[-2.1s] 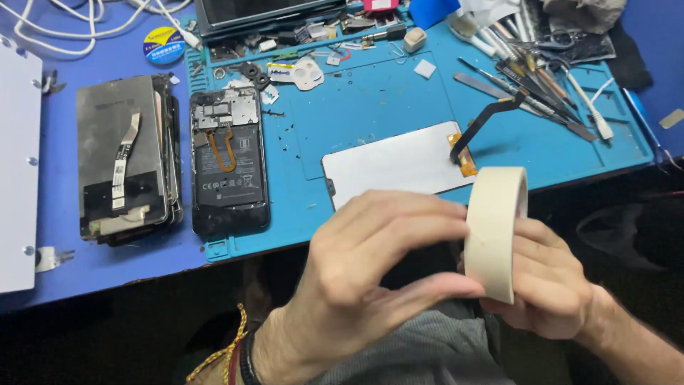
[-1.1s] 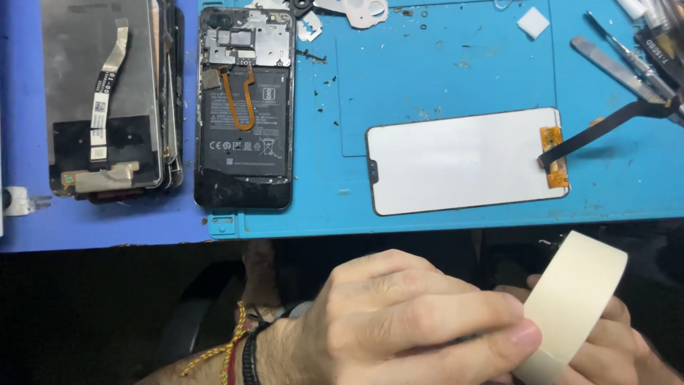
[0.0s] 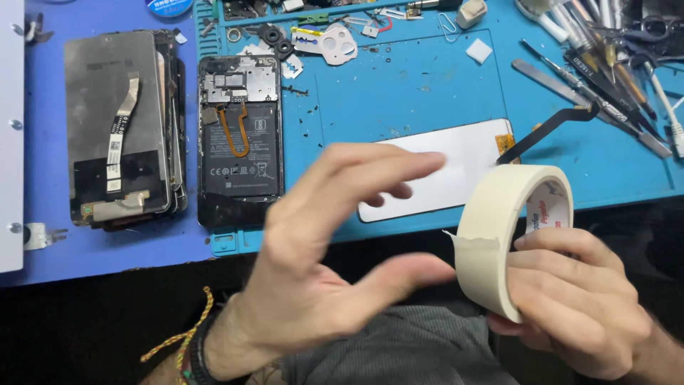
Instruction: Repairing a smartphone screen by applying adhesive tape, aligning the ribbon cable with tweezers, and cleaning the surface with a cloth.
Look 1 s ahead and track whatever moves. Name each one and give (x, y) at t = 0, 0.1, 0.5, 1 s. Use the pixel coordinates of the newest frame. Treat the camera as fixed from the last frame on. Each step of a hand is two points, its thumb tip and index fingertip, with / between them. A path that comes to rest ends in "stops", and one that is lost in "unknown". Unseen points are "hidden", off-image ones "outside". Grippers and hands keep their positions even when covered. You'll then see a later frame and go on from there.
masking tape roll: (513, 237) (510, 236) (543, 237) (616, 172)
left hand: (449, 267)/(431, 163) (472, 278)/(479, 204) (467, 241)/(457, 239) (418, 179)/(419, 174)
right hand: (491, 317)/(515, 300) (488, 315)/(492, 284) (485, 287)/(527, 274) (523, 194)/(521, 194)

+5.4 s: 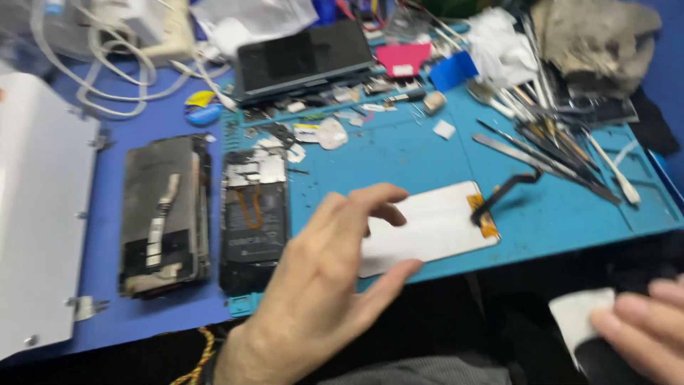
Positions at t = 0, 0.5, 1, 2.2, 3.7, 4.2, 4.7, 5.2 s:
piece of masking tape: hidden (620, 317) (595, 263) (399, 225) (411, 227) (413, 224) (411, 224) (428, 214)
white-backed phone screen with ribbon cable: (422, 227) (422, 227) (407, 219) (344, 217) (374, 220) (380, 222) (389, 217) (403, 215)
left hand: (415, 261)/(401, 198) (507, 247)/(509, 153) (419, 238)/(422, 239) (365, 258)/(372, 259) (380, 258)/(376, 272) (416, 281)/(395, 234) (407, 273)/(396, 237) (436, 286)/(426, 220)

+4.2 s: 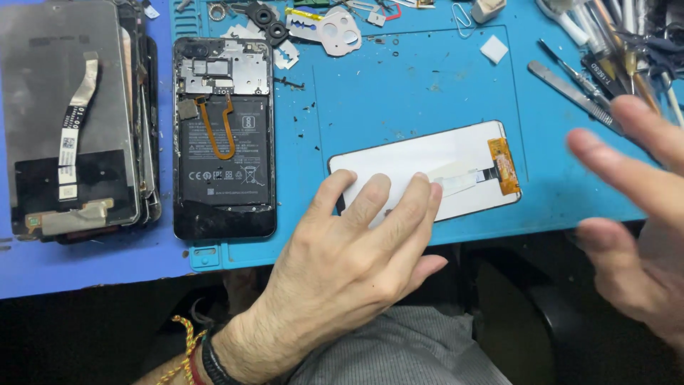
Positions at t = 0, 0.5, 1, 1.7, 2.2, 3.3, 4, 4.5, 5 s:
piece of masking tape: (451, 180) (445, 179) (468, 170) (479, 182) (468, 196) hidden (436, 199) stops
white-backed phone screen with ribbon cable: (425, 178) (429, 175) (436, 176) (445, 180) (441, 189) (414, 190) (407, 190) (401, 190) (403, 196)
black curved tweezers: (609, 91) (609, 91) (609, 91) (609, 91) (647, 92) outside (593, 199) (554, 219) (546, 221)
left hand: (442, 251)/(429, 191) (437, 242)/(430, 195) (470, 260)/(481, 178) (490, 227)/(503, 152) (472, 231)/(510, 140) (466, 209)/(474, 177) (489, 213)/(477, 211) (480, 221)/(483, 206) (470, 227)/(472, 211)
right hand: (592, 225)/(589, 139) (459, 256)/(463, 181) (584, 202)/(616, 153) (650, 88)/(670, 89) (661, 112)/(666, 89) outside/(631, 155) (556, 201)/(571, 187) (535, 240)/(559, 209) (540, 244)/(562, 216)

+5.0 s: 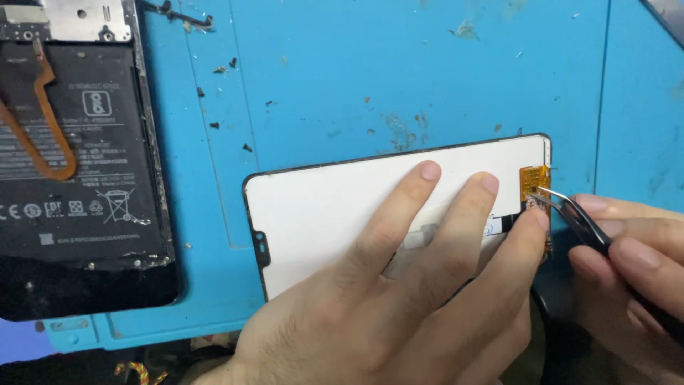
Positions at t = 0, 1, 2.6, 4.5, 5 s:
white-backed phone screen with ribbon cable: (398, 221) (402, 216) (409, 206) (421, 209) (421, 209)
black curved tweezers: (607, 251) (609, 258) outside outside outside
left hand: (516, 310)/(510, 259) (529, 317)/(520, 268) (572, 321)/(565, 281) (191, 283)/(209, 262) unknown
right hand: (581, 267)/(635, 247) (583, 296)/(637, 276) outside outside outside

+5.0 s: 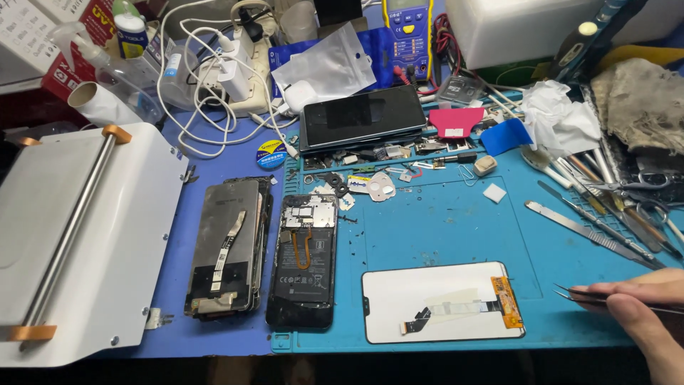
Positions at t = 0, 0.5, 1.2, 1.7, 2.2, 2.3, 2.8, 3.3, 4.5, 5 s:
black curved tweezers: (615, 301) (627, 305) (608, 340) (599, 346) (605, 348) (603, 348) (606, 350) (607, 353) (598, 346) (593, 344)
right hand: (615, 291)/(616, 285) (607, 292)/(614, 290) (598, 347)/(622, 333) (601, 356)/(626, 352) (620, 370)/(627, 348) (617, 367)/(623, 350) (606, 361)/(614, 349) (614, 378)/(633, 367) (612, 364)/(611, 349) (607, 363)/(605, 350)

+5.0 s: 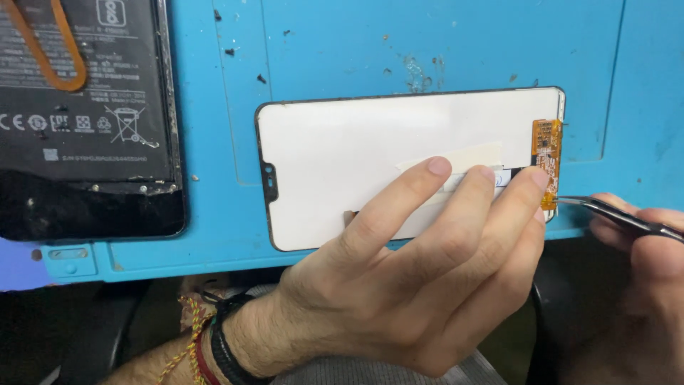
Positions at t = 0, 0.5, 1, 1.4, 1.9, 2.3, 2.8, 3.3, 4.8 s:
black curved tweezers: (633, 220) (632, 223) (632, 229) (653, 222) (637, 227) (629, 231) (620, 253) (628, 235) (626, 228)
left hand: (530, 256)/(529, 213) (531, 262)/(534, 212) (540, 257)/(542, 214) (551, 259)/(546, 214) (540, 262)/(542, 213) (532, 273)/(539, 212) (538, 260)/(541, 206) (545, 262)/(544, 206) (535, 273)/(543, 205)
right hand: (659, 253)/(637, 226) (655, 250)/(637, 223) (642, 257)/(662, 235) (677, 256)/(651, 220) (652, 255)/(671, 228) (638, 259)/(674, 251) (651, 271)/(653, 244) (633, 261)/(667, 252) (635, 255)/(668, 242)

